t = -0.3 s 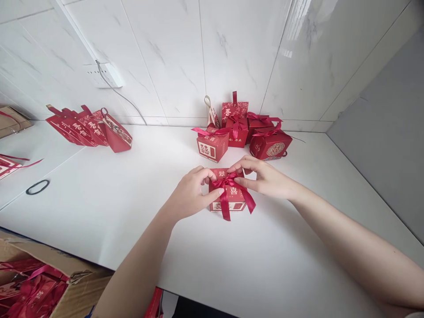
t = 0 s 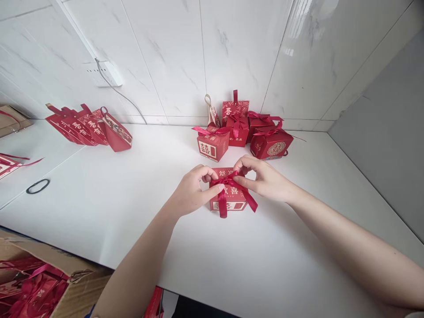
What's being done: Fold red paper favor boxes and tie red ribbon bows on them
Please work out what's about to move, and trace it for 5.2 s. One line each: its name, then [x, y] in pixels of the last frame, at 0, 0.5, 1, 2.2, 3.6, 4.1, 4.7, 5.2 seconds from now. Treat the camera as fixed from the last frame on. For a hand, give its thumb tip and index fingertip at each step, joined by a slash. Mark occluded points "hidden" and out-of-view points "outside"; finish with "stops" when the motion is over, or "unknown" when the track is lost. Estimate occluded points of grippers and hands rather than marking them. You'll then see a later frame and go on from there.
left hand: [220, 186]/[217, 183] [214, 179]/[215, 179] [217, 184]/[220, 179] [216, 181]/[212, 188] [204, 185]/[198, 187] [209, 176]/[201, 184] [208, 180]/[206, 181] [211, 177]/[224, 167]
right hand: [237, 178]/[237, 177] [238, 180]/[227, 174] [238, 175]/[230, 174] [243, 180]/[243, 183] [249, 179]/[249, 186] [241, 175]/[253, 188] [251, 165]/[242, 163] [263, 170]/[255, 172]

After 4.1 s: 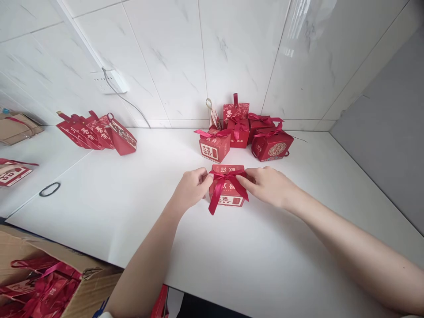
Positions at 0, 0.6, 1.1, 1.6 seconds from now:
left hand: [211, 177]/[203, 185] [210, 181]/[208, 182] [213, 178]/[225, 168] [222, 179]/[225, 183]
right hand: [242, 175]/[254, 188] [252, 165]/[243, 163] [262, 170]/[255, 172] [252, 174]/[248, 179]

